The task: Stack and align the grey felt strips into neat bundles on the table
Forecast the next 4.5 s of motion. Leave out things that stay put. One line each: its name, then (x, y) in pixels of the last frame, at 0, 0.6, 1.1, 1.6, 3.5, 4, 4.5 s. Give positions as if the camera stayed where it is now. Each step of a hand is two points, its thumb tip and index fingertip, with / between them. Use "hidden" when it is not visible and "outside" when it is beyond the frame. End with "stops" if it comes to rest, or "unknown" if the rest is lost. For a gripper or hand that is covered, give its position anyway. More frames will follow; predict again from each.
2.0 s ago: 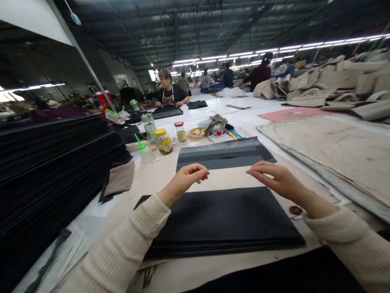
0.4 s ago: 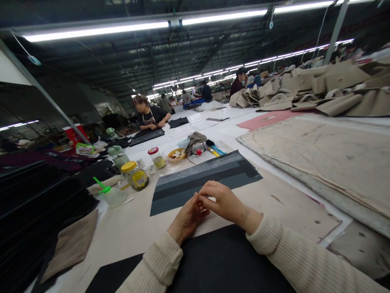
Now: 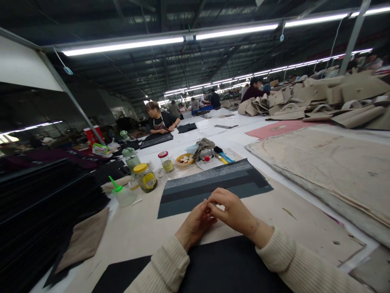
dark grey fabric strip: (210, 190) (210, 190) (210, 190) (210, 190) (212, 199) (206, 222) (192, 280)
left hand: (207, 200)/(213, 204) (205, 200)/(216, 204) (204, 208)/(220, 203) (226, 222)/(227, 217) (249, 183)/(251, 183) unknown
right hand: (212, 205)/(210, 209) (207, 202)/(201, 199) (205, 210)/(197, 214) (233, 201)/(227, 196) (253, 192)/(249, 186) (253, 187)/(249, 186) (281, 198)/(270, 208)

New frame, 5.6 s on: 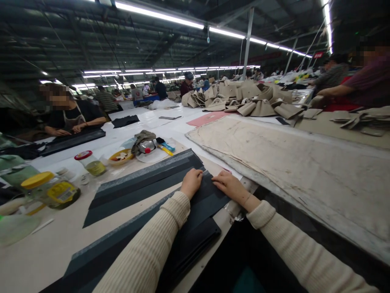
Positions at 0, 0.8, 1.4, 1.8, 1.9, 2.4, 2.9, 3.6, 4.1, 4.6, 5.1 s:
dark grey fabric strip: (149, 228) (151, 224) (145, 232) (140, 234) (147, 231) (159, 232) (164, 218) (165, 215) (169, 215) (165, 218) (169, 214)
left hand: (202, 175)/(204, 173) (205, 178)/(209, 178) (192, 184)/(198, 182) (187, 188)/(195, 186) (183, 190)/(191, 187) (177, 195)/(185, 192) (170, 191)/(176, 186) (167, 193)/(176, 190) (151, 200)/(162, 196) (142, 206)/(153, 202) (127, 215)/(137, 211)
right hand: (215, 183)/(211, 181) (215, 178)/(208, 172) (209, 179)/(202, 178) (207, 181)/(204, 183) (205, 182)/(204, 183) (190, 192)/(193, 191) (196, 182)/(193, 179) (183, 188)/(185, 189) (174, 194)/(177, 193) (159, 202)/(162, 202) (143, 211)/(147, 210)

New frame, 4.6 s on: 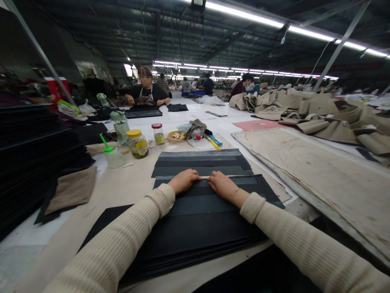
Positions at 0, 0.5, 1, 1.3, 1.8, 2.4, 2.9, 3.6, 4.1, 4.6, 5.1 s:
dark grey fabric strip: (207, 198) (214, 196) (215, 196) (220, 194) (221, 195) (214, 195) (210, 191) (188, 216) (183, 220) (191, 222) (191, 222)
left hand: (195, 180)/(202, 181) (183, 181)/(190, 182) (171, 183)/(179, 183) (157, 183)/(165, 183) (153, 187)/(162, 186) (158, 181)/(163, 178) (164, 182)/(167, 181) (72, 285)/(88, 267) (84, 273)/(93, 263) (206, 190)/(209, 182) (237, 175)/(235, 171)
right hand: (210, 182)/(210, 184) (196, 184)/(196, 185) (185, 183)/(181, 184) (182, 184)/(178, 185) (169, 186)/(167, 188) (238, 176)/(235, 175) (247, 176)/(243, 174) (240, 241)/(224, 233) (247, 247)/(233, 233) (241, 174)/(237, 175) (245, 168)/(239, 167)

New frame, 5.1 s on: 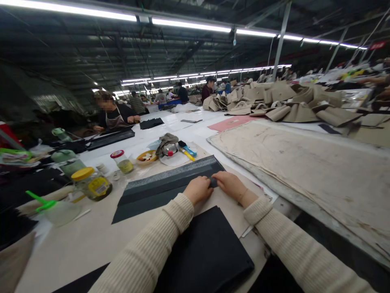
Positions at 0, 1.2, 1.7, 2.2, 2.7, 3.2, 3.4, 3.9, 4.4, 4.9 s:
dark grey fabric strip: (171, 190) (171, 187) (170, 200) (168, 216) (166, 236) (167, 232) (169, 228) (169, 229) (169, 231) (166, 229)
left hand: (212, 189)/(211, 184) (193, 167)/(196, 166) unknown
right hand: (219, 179)/(213, 178) (218, 178)/(213, 177) (219, 179)/(214, 178) (223, 176)/(216, 189) (224, 203)/(221, 199) (234, 191)/(232, 190) (234, 190)/(232, 190) (235, 190)/(236, 184) (238, 191)/(226, 179) (234, 192)/(223, 186)

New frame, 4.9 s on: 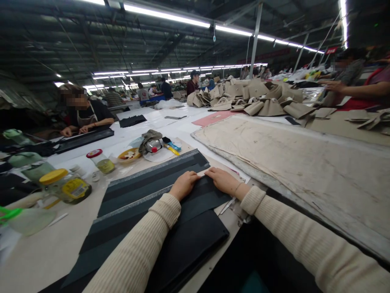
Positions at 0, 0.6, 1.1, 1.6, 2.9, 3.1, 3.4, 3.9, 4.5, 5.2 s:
dark grey fabric strip: (152, 220) (161, 215) (164, 216) (167, 213) (173, 209) (175, 208) stops
left hand: (195, 180)/(202, 179) (184, 183)/(189, 180) (182, 187)/(189, 185) (169, 192)/(177, 190) (139, 207)/(149, 203) (141, 208)/(149, 205) (129, 212)/(138, 208) (124, 217)/(133, 213) (105, 227)/(117, 221) (85, 241)/(98, 233)
right hand: (215, 179)/(205, 176) (207, 180)/(206, 179) (198, 183)/(193, 184) (186, 188)/(187, 187) (161, 199)/(159, 201) (153, 203)/(152, 205) (150, 205)/(152, 206) (138, 212)/(139, 214) (122, 220)/(124, 222) (102, 231)/(104, 234)

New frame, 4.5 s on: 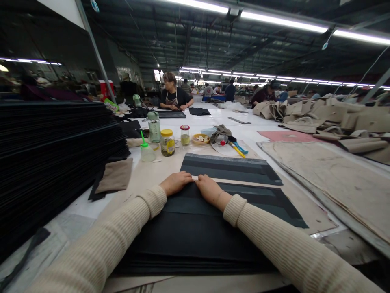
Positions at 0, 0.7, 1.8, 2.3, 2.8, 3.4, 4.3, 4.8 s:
dark grey fabric strip: (232, 202) (228, 201) (224, 206) (233, 191) (229, 237) (252, 218) stops
dark grey fabric strip: (230, 170) (230, 170) (230, 170) (230, 170) (230, 170) (223, 168) (222, 166) (203, 161)
left hand: (187, 182)/(193, 183) (175, 184)/(181, 183) (173, 182)/(174, 182) (136, 188)/(138, 181) (161, 208)/(164, 201) (264, 184)/(265, 179) (247, 158)/(247, 158) unknown
right hand: (200, 185)/(197, 187) (187, 184)/(184, 186) (221, 185)/(219, 185) (320, 211)/(304, 199) (310, 260)/(292, 251) (272, 184)/(266, 182) (263, 175)/(260, 171) (263, 175)/(260, 171)

